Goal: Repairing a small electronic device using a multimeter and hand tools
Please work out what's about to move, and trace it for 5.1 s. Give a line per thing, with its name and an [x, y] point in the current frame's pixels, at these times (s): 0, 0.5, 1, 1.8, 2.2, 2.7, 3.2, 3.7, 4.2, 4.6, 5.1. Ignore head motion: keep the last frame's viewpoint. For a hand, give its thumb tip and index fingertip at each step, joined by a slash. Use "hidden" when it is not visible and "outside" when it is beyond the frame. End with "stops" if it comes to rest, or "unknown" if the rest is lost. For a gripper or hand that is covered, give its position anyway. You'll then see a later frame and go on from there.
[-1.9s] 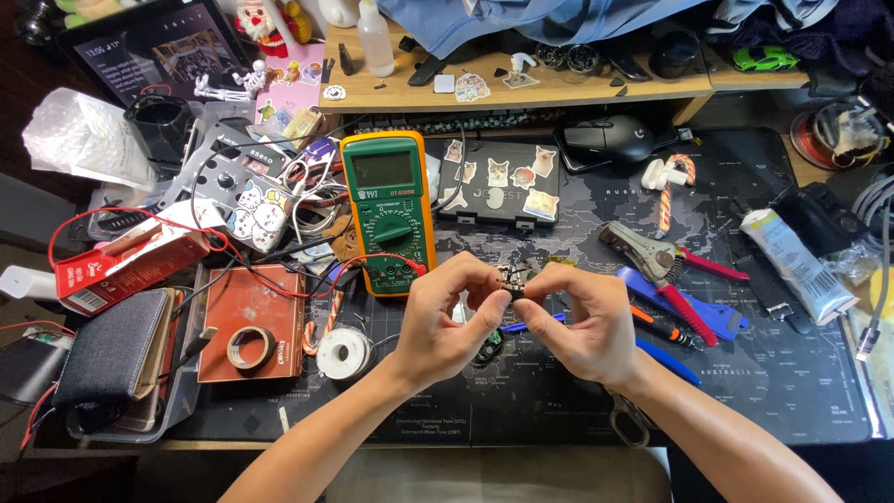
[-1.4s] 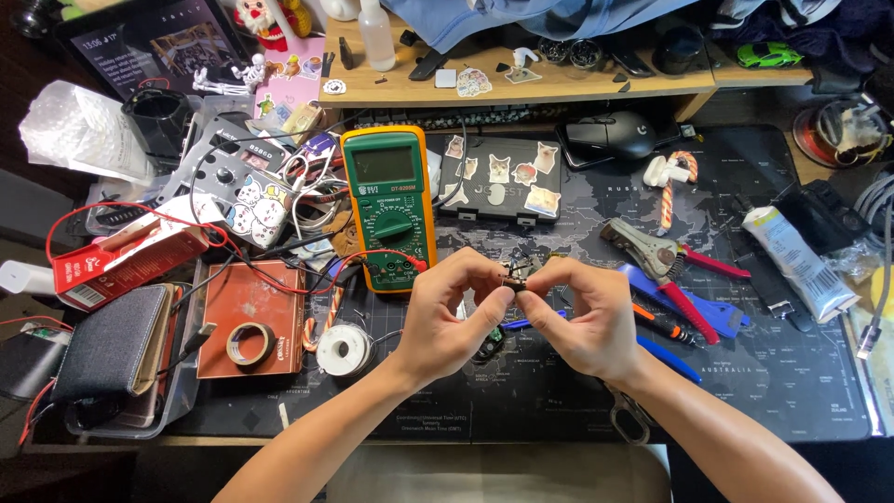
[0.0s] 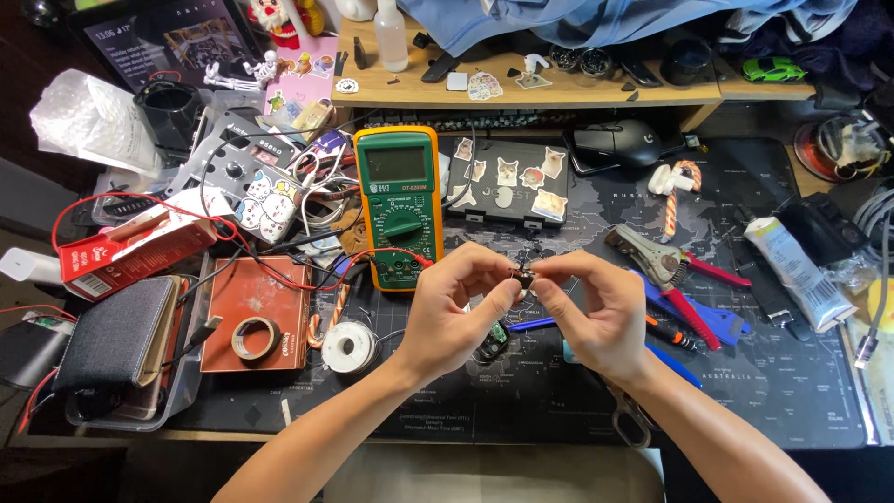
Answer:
small black circuit module with thin wires: [524, 277] [525, 276] [499, 256] [343, 400] [356, 403] [357, 404] [367, 404] [388, 430] [408, 465] stops
left hand: [516, 285]/[520, 273] [519, 287]/[521, 275] [494, 265]/[500, 255] [339, 406]/[337, 392] [355, 412]/[350, 398] [356, 412]/[353, 398] [367, 412]/[362, 403] [393, 434]/[391, 418] [399, 481]/[402, 465] [399, 485]/[402, 471] [400, 488]/[403, 472]
right hand: [536, 277]/[534, 268] [533, 277]/[536, 273] [548, 256]/[544, 253] [455, 476]/[426, 471] [413, 414]/[407, 416] [408, 411]/[417, 410] [416, 395]/[420, 396] [409, 447]/[398, 441] [427, 457]/[425, 457] [427, 465]/[427, 462] [431, 459]/[423, 464]

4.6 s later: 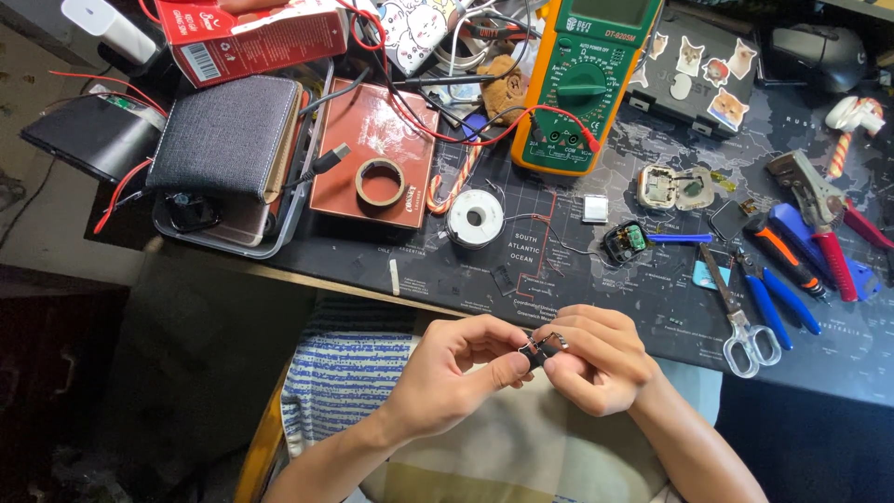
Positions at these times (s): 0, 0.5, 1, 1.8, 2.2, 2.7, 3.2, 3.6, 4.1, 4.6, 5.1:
small black circuit module with thin wires: [535, 352] [533, 351] [530, 348] [526, 336] [524, 332] [522, 333] [525, 335] [526, 336] [523, 338] [527, 326] [525, 331]
left hand: [527, 365]/[527, 352] [531, 368]/[528, 354] [529, 362]/[529, 358] [529, 350]/[524, 332] [526, 347]/[522, 328] [526, 341]/[522, 330] [519, 341]/[525, 326] [522, 342]/[528, 333] [523, 345]/[528, 335] [529, 339]/[535, 322] [525, 343]/[524, 321]
right hand: [555, 352]/[552, 349] [558, 346]/[549, 349] [552, 345]/[549, 347] [541, 340]/[544, 340] [541, 331]/[542, 337] [538, 330]/[540, 337] [538, 338]/[539, 333] [535, 340]/[541, 334] [533, 342]/[539, 339] [539, 333]/[542, 326] [540, 335]/[543, 332]

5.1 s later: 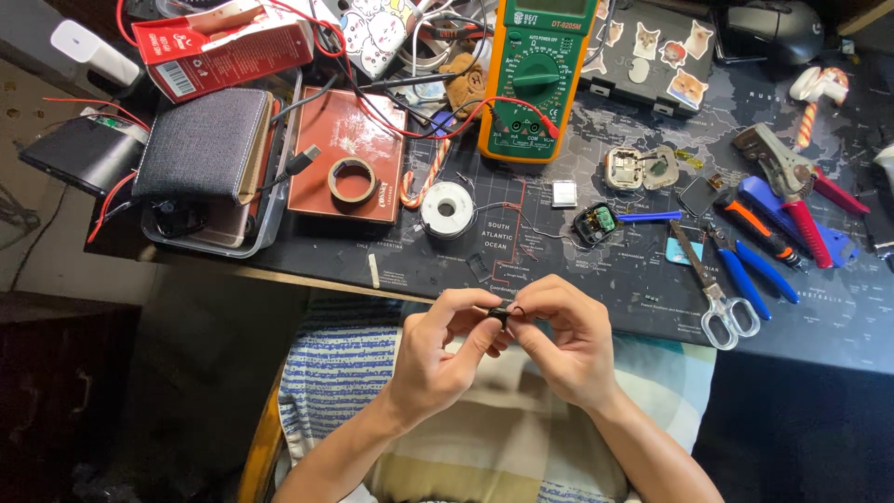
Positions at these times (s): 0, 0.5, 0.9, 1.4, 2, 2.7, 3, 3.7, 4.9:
small black circuit module with thin wires: [499, 314] [499, 322] [498, 319] [502, 322] [504, 328] [511, 329] [513, 336] [527, 377] [532, 384]
left hand: [498, 325]/[497, 305] [495, 333]/[491, 315] [497, 335]/[487, 299] [499, 330]/[501, 307] [502, 340]/[497, 317] [500, 350]/[505, 340] [505, 358]/[509, 345] [517, 385]/[518, 363] [518, 400]/[523, 377]
right hand: [514, 318]/[516, 314] [519, 324]/[513, 317] [531, 340]/[515, 314] [512, 323]/[511, 311] [515, 322]/[510, 322] [518, 327]/[514, 325] [522, 338]/[516, 332] [545, 374]/[527, 366] [548, 384]/[533, 374]

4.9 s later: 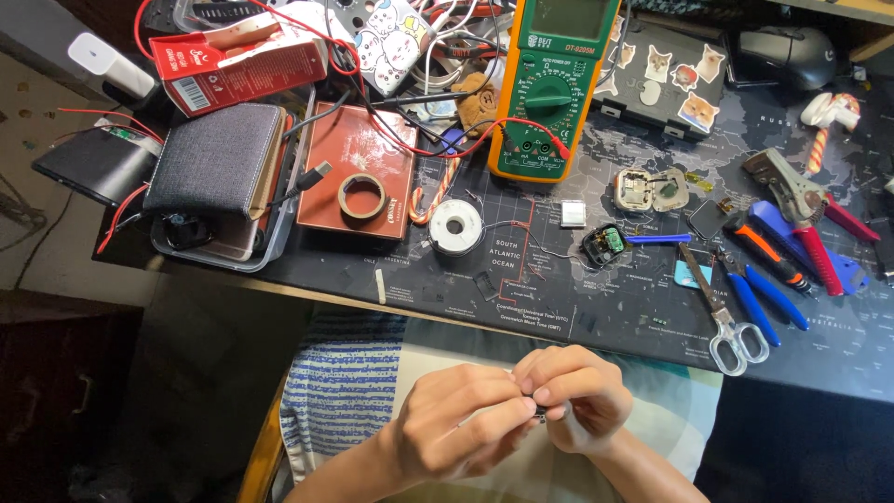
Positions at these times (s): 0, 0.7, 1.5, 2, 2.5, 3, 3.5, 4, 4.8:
small black circuit module with thin wires: [539, 411] [526, 398] [517, 370] [518, 358] [516, 351] [515, 345] stops
left hand: [526, 428]/[531, 404] [516, 400]/[518, 389] [511, 375]/[513, 358] [512, 367]/[509, 350] [511, 362]/[505, 345] [510, 359]/[505, 340] [511, 363]/[508, 346] [509, 363]/[507, 347] [505, 354]/[505, 345]
right hand: [556, 410]/[540, 399] [541, 404]/[534, 385] [533, 371]/[533, 363] [531, 357]/[529, 349] [528, 354]/[527, 349] [524, 350]/[525, 344] stops

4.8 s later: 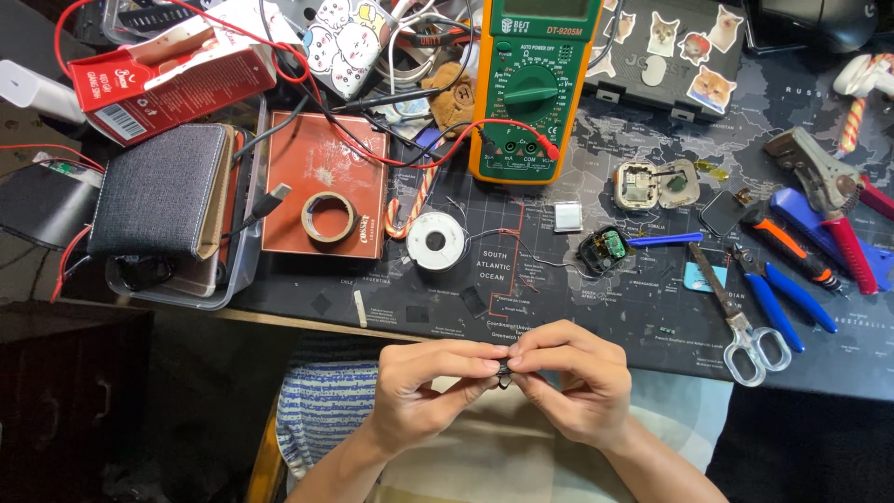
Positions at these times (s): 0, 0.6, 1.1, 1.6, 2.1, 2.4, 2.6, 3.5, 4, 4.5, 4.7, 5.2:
small black circuit module with thin wires: [503, 369] [504, 367] [504, 366] [501, 366] [484, 351] [498, 352] [508, 358] [523, 375] [540, 414] [537, 426] [540, 435] [536, 420]
left hand: [494, 382]/[493, 373] [494, 375]/[494, 366] [495, 376]/[494, 367] [489, 367]/[489, 359] [471, 353]/[471, 345] [485, 355]/[485, 343] [493, 361]/[493, 352] [519, 393]/[509, 363] [538, 434]/[551, 400] [534, 431]/[539, 427] [528, 427]/[536, 428] [532, 417]/[534, 407]
right hand: [514, 368]/[514, 366] [516, 366]/[514, 363] [517, 366]/[515, 362] [515, 366]/[514, 356] [522, 355]/[516, 347] [505, 377]/[518, 360] [514, 379]/[527, 346] [535, 378]/[550, 343] [539, 408]/[527, 316] [572, 388]/[535, 378] [555, 418]/[537, 407] [554, 413]/[541, 413]

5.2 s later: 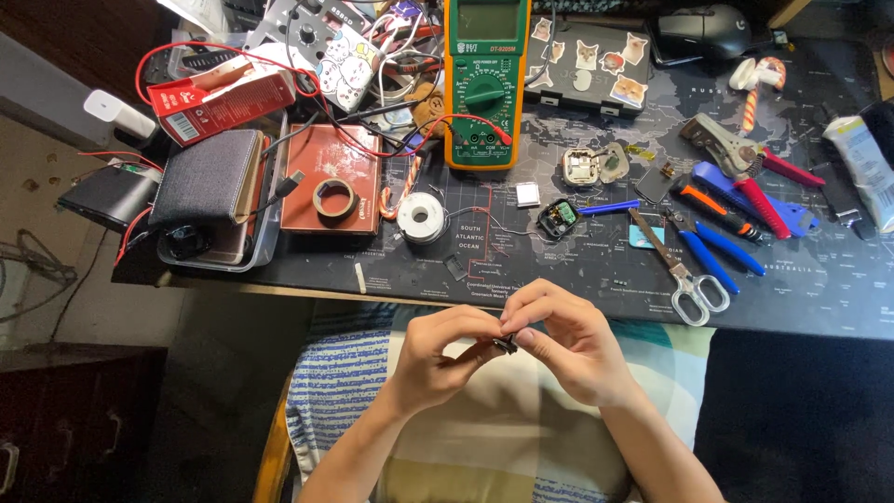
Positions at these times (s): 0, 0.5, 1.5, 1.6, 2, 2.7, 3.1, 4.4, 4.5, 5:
small black circuit module with thin wires: [504, 342] [487, 348] [485, 363] [486, 363] [490, 364] [500, 362] [504, 355] [542, 299] [548, 293] hidden
left hand: [503, 346]/[503, 334] [489, 344]/[499, 346] [484, 363]/[506, 369] [488, 364]/[506, 370] [490, 360]/[503, 374] [491, 352]/[501, 357] [496, 357]/[497, 353] [542, 305]/[546, 295] [548, 295]/[550, 286] [559, 196]/[570, 169]
right hand: [517, 331]/[506, 332] [517, 326]/[499, 325] [505, 348]/[496, 344] [503, 345]/[493, 341] [496, 351]/[496, 341] [506, 362]/[516, 347] [530, 347]/[521, 338] [564, 293]/[557, 289] [568, 289]/[561, 285] [653, 140]/[638, 132]

